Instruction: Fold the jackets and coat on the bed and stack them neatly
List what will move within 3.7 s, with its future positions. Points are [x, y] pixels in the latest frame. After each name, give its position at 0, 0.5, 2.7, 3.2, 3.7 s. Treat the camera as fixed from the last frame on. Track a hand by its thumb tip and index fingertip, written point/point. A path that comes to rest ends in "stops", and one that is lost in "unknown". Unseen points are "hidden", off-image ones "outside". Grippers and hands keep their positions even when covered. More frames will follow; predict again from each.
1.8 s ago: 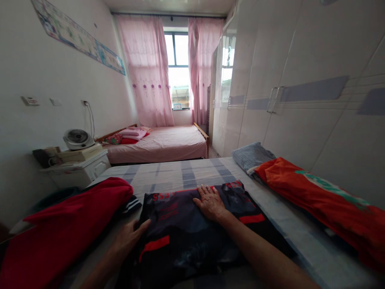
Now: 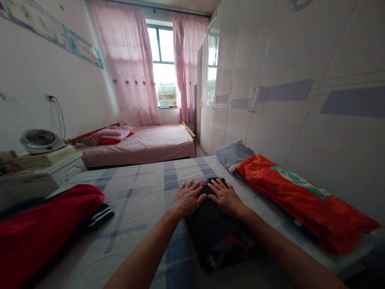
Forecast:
black jacket with red accents: [215, 221] [211, 216] hidden [298, 182] [282, 182]
left hand: [207, 196]/[206, 186] [234, 273]/[240, 251] [189, 210]/[192, 199] [191, 211]/[193, 205] [194, 213]/[195, 209]

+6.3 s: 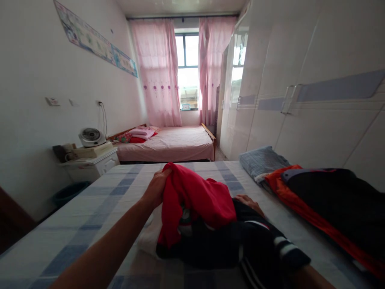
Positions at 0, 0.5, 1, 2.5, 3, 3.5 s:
red, white and navy track jacket: [202, 217] [178, 195] [163, 236] [165, 218] [157, 203] [194, 240]
left hand: [175, 167]/[175, 171] [122, 152]/[129, 154] [108, 189]/[111, 194] [131, 195]/[125, 189] [105, 169]/[110, 166] [138, 214]/[139, 209]

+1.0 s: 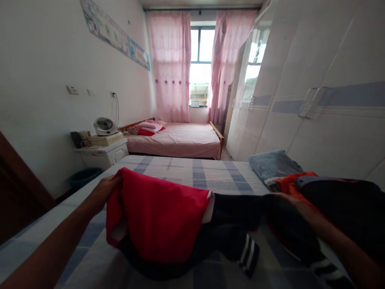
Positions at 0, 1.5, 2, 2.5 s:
red, white and navy track jacket: [177, 225] [176, 211] [175, 194] [214, 235]
left hand: [126, 177]/[128, 181] [144, 185]/[139, 179] [127, 158]/[130, 155] [153, 203]/[153, 199]
right hand: [276, 197]/[272, 195] [219, 207]/[223, 196] [243, 157]/[239, 157] [288, 161]/[285, 160]

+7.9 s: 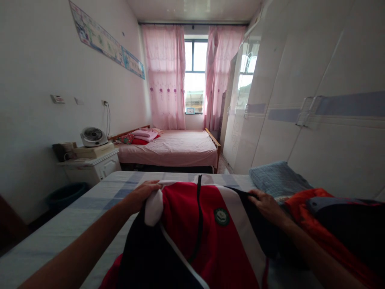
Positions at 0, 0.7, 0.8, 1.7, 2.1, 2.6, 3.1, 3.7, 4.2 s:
red, white and navy track jacket: [199, 233] [186, 226] [180, 230] [176, 235] [174, 241] [176, 230] [182, 275] [201, 234] [188, 284]
left hand: [163, 184]/[166, 186] [169, 241]/[178, 215] [168, 247]/[174, 238] outside/[118, 273] outside/[126, 269] [127, 232]/[140, 212] [147, 212]/[162, 192] [82, 282]/[120, 239] outside
right hand: [248, 196]/[245, 195] [227, 207]/[226, 201] [230, 219]/[229, 214] outside outside [237, 251]/[228, 240] outside [359, 281]/[327, 231] outside

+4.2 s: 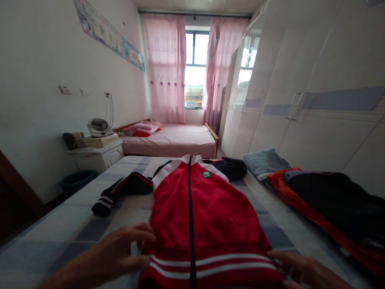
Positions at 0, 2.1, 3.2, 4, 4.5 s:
red, white and navy track jacket: [196, 213] [193, 197] [194, 200] stops
right hand: [283, 262]/[269, 243] [224, 167]/[224, 162] [220, 187]/[217, 181] [249, 272]/[240, 243] [220, 282]/[218, 237]

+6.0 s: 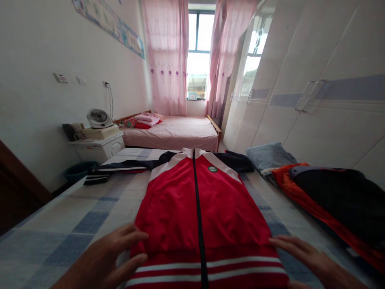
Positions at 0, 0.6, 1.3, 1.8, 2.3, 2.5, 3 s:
red, white and navy track jacket: [199, 209] [193, 186] [193, 186] [192, 178] [192, 179] [193, 182] [194, 181]
left hand: [144, 256]/[151, 239] [166, 191]/[168, 182] [132, 171]/[130, 169] [113, 148]/[111, 149] [160, 181]/[162, 187] [155, 165]/[155, 171] [166, 160]/[165, 161]

